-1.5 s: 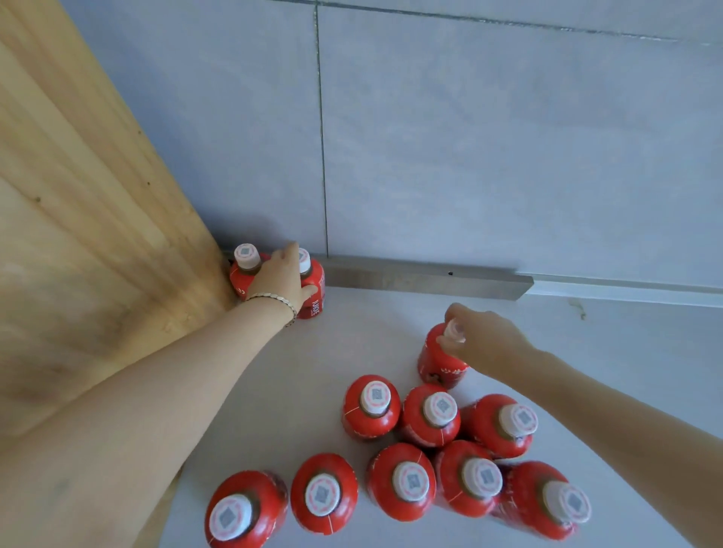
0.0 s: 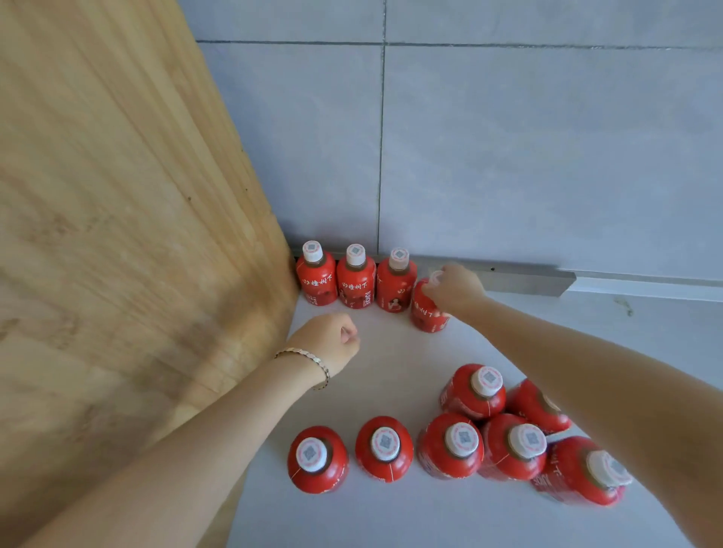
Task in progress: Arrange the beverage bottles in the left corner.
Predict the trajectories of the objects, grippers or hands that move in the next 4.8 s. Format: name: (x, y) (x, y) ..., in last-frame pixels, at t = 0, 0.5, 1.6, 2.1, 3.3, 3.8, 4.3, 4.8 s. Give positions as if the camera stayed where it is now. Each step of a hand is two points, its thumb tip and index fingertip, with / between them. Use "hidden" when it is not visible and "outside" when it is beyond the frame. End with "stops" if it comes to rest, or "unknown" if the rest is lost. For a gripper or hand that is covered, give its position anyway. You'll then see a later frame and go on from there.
red bottle with white cap: (428, 305) (438, 279) stops
red bottle with white cap: (473, 392) (473, 392) (357, 312) (353, 309) (359, 313) (359, 313) (359, 313) (350, 304)
red bottle with white cap: (317, 459) (317, 459) (315, 314) (313, 305) (307, 303) stops
red bottle with white cap: (384, 447) (384, 447) (384, 447) (384, 447) (384, 447) (384, 447) (452, 363) (442, 320)
red bottle with white cap: (451, 445) (451, 445) (451, 445) (451, 445) (408, 327) (396, 316) (396, 316) (403, 314)
left hand: (351, 335)/(354, 335) (331, 375)/(329, 373) (325, 308)/(295, 295) (329, 307)/(305, 282) (366, 311)/(354, 272) (365, 313)/(354, 272) (366, 311)/(353, 270) (407, 324)/(392, 278)
right hand: (431, 285)/(437, 294) (439, 321)/(447, 313) (351, 319)/(373, 295) (337, 314)/(366, 298) (402, 300)/(425, 306) (370, 421)/(359, 375) (448, 337)/(461, 336) (428, 337)/(452, 321)

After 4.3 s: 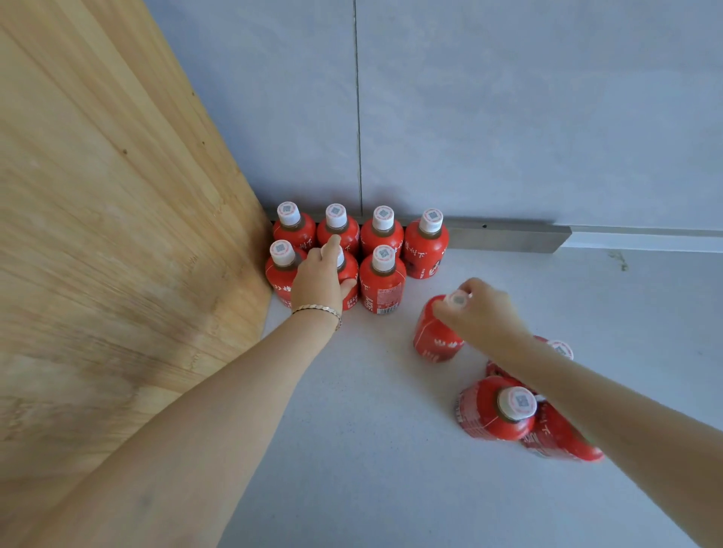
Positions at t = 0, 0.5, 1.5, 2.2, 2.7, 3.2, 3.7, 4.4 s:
red bottle with white cap: (533, 357) (533, 357) (537, 371) (359, 322) (353, 316) (364, 322) stops
red bottle with white cap: (441, 327) (431, 283) stops
red bottle with white cap: (496, 409) (496, 409) (509, 417) (305, 322) (303, 312) (297, 307) stops
red bottle with white cap: (561, 436) (561, 436) (561, 436) (561, 436) (561, 436) (579, 443) (442, 352) (404, 322)
left hand: (350, 276)/(335, 233) (394, 289)/(377, 240) (514, 404)/(493, 379) (317, 308)/(293, 304) (327, 312)/(290, 293) (372, 331)/(354, 282) (357, 328)/(358, 280) (362, 325)/(356, 277)
right hand: (436, 300)/(451, 299) (417, 301)/(442, 284) (535, 369)/(534, 341) (350, 312)/(361, 295) (353, 323)/(368, 295) (547, 423)/(561, 391) (424, 329)/(433, 322) (403, 333)/(413, 330)

